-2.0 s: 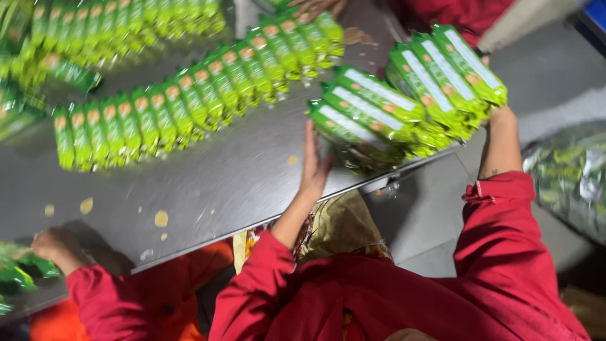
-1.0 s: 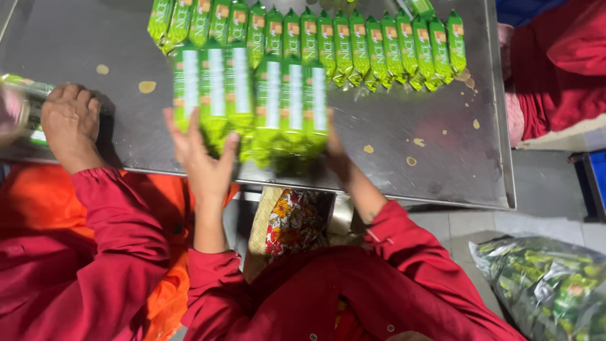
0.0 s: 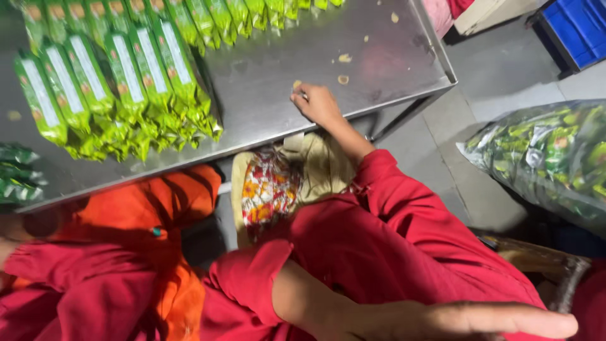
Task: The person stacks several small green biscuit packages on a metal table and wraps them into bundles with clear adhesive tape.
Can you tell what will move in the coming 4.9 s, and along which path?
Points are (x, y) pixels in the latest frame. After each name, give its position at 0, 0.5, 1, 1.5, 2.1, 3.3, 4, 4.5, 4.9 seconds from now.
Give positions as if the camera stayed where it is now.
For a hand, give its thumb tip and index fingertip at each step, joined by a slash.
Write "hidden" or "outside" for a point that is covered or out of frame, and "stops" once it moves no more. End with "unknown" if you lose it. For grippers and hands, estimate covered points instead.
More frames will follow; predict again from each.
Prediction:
bundle of three green biscuit packs: outside outside outside outside outside (299, 101) (296, 104) (281, 94) (281, 94)
left hand: outside/(479, 325) outside/(593, 320) (285, 227)/(292, 174) (153, 179)/(167, 164) (248, 176)/(248, 159) (291, 150)/(249, 101) (297, 139)/(255, 88) (284, 168)/(279, 157) (301, 149)/(304, 145)
right hand: (292, 96)/(295, 92) (286, 94)/(291, 90) (293, 92)/(295, 89) (314, 62)/(310, 63) outside (322, 86)/(312, 58) (322, 86)/(316, 74) (337, 142)/(336, 133) (309, 176)/(313, 167)

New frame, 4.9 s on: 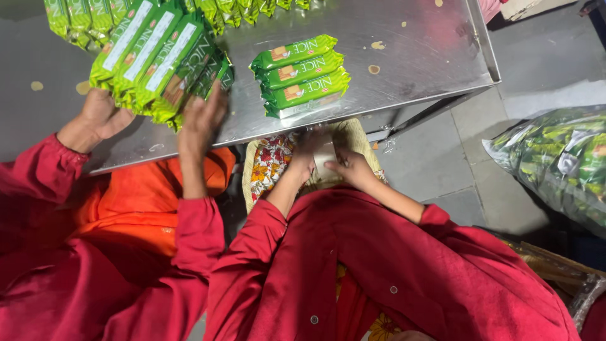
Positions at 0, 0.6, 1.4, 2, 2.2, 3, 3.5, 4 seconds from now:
roll of clear tape: (325, 159) (322, 143) (323, 154) (328, 25) (283, 28) (318, 156) (318, 142) (318, 142)
bundle of three green biscuit packs: (301, 76) (301, 76) (310, 96) (299, 86) (315, 76) (317, 81) (316, 81) (303, 82)
left hand: (318, 138)/(322, 134) (323, 153)/(303, 128) (297, 78)/(290, 69) (242, 98)/(276, 91) (324, 142)/(330, 115) (301, 117)/(274, 67) (318, 106)/(298, 68) (273, 119)/(229, 90)
right hand: (326, 166)/(331, 157) (313, 105)/(317, 103) (321, 78)/(331, 77) (338, 37)/(325, 15) (268, 12)/(287, 14) (315, 167)/(308, 154) (334, 152)/(325, 141) (313, 118)/(306, 108)

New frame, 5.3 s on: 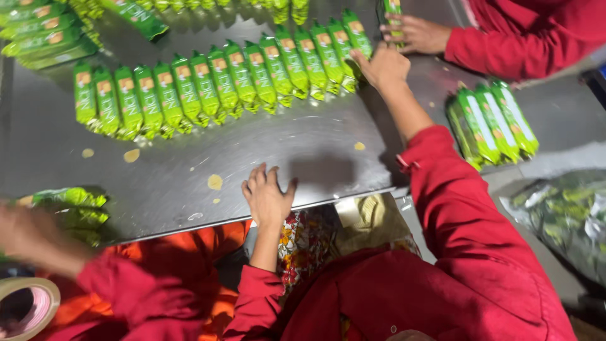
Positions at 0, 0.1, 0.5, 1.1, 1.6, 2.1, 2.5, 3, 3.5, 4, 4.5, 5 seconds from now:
roll of clear tape: (348, 212) (348, 212) (348, 212) (348, 212) (348, 212) (348, 212) (339, 212) (352, 253) (344, 227) (338, 234) (350, 169) (306, 110)
bundle of three green biscuit packs: (343, 55) (345, 53) (347, 60) (332, 157) (327, 150) (322, 152) (322, 152) (322, 152) (322, 152) (328, 171) (310, 169) (336, 165)
left hand: (296, 181)/(275, 169) (294, 179)/(275, 168) (286, 177)/(271, 168) (319, 204)/(282, 151) (326, 191)/(288, 141) (311, 208)/(284, 184) (341, 217)/(324, 200) (348, 241)/(357, 236) (348, 250)/(328, 219) (308, 162)/(299, 149) (267, 155)/(293, 157) (343, 203)/(320, 155)
right hand: (354, 52)/(386, 44) (332, 40)/(370, 28) (321, 59)/(354, 32) (339, 161)/(337, 128) (350, 131)/(346, 122) (390, 165)/(392, 159) (342, 219)/(340, 218) (360, 251)/(364, 238) (303, 120)/(307, 117) (316, 144)/(329, 141) (371, 174)/(355, 149) (296, 130)/(311, 118)

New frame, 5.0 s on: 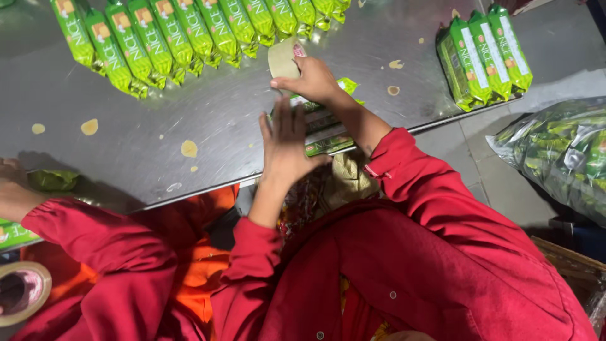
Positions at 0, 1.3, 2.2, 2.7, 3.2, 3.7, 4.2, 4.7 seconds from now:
roll of clear tape: (286, 62) (328, 180) stops
bundle of three green biscuit packs: (320, 121) (323, 103) (384, 95) (511, 74) (496, 72) stops
bundle of three green biscuit packs: (320, 9) (320, 9) (320, 9) (320, 9) (317, 10) (319, 113) (314, 121) (314, 131)
left hand: (329, 159)/(304, 110) (328, 136)/(305, 89) (274, 144)/(231, 118) (265, 145)/(248, 131) (262, 139)/(254, 134) (297, 161)/(253, 115) (305, 157)/(262, 101) (298, 174)/(259, 134)
right hand: (277, 85)/(292, 72) (333, 151)/(331, 149) (360, 133)/(361, 64) (428, 51)/(468, 34) outside (319, 138)/(307, 93) (343, 89)/(334, 78) (357, 122)/(363, 106)

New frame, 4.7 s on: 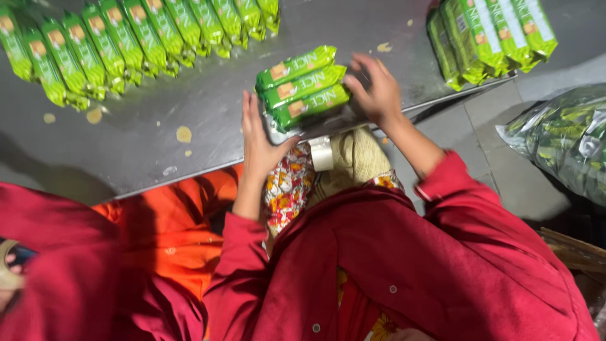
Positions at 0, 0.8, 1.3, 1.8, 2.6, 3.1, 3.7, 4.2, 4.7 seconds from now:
roll of clear tape: (321, 153) (327, 180) (327, 141) (320, 158) (269, 8) (269, 22) (308, 141) (317, 151) (317, 151)
bundle of three green biscuit packs: (303, 89) (279, 90) (279, 90) (302, 99) (296, 86) (289, 85) (286, 80) (287, 81) (278, 77)
left hand: (294, 140)/(251, 100) (316, 160)/(328, 160) (336, 163)/(300, 134) (313, 93)/(285, 63) (284, 145)/(330, 136) (304, 122)/(270, 71) (286, 111)/(263, 65) (308, 104)/(280, 62) (263, 124)/(223, 100)
right hand: (350, 83)/(357, 65) (337, 190)/(348, 180) (282, 47)/(285, 44) (289, 56)/(296, 43) outside (254, 15)/(256, 20) (330, 146)/(328, 143) (311, 127)/(309, 125) (293, 78)/(299, 59)

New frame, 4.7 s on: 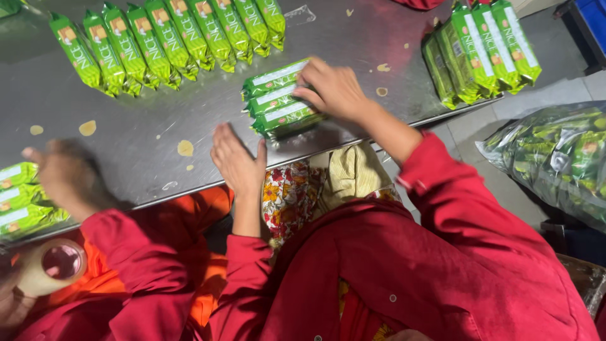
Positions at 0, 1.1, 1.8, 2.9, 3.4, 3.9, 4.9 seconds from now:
roll of clear tape: (319, 161) (319, 161) (319, 161) (319, 161) (313, 168) (326, 198) (317, 173)
bundle of three green biscuit packs: (284, 99) (508, 26) stops
bundle of three green biscuit packs: (254, 24) (254, 24) (207, 8) (300, 108) (292, 110) (292, 110) (301, 121)
left hand: (265, 143)/(227, 120) (261, 139)/(235, 126) (261, 141)/(238, 127) (304, 146)/(258, 92) (313, 171)/(300, 159) (322, 180)/(328, 174) (293, 107)/(278, 106)
right hand: (297, 100)/(302, 82) (460, 10)/outside (209, 2)/outside (321, 78)/(324, 68) (319, 163)/(324, 164) (335, 189)/(337, 179) (321, 121)/(329, 122)

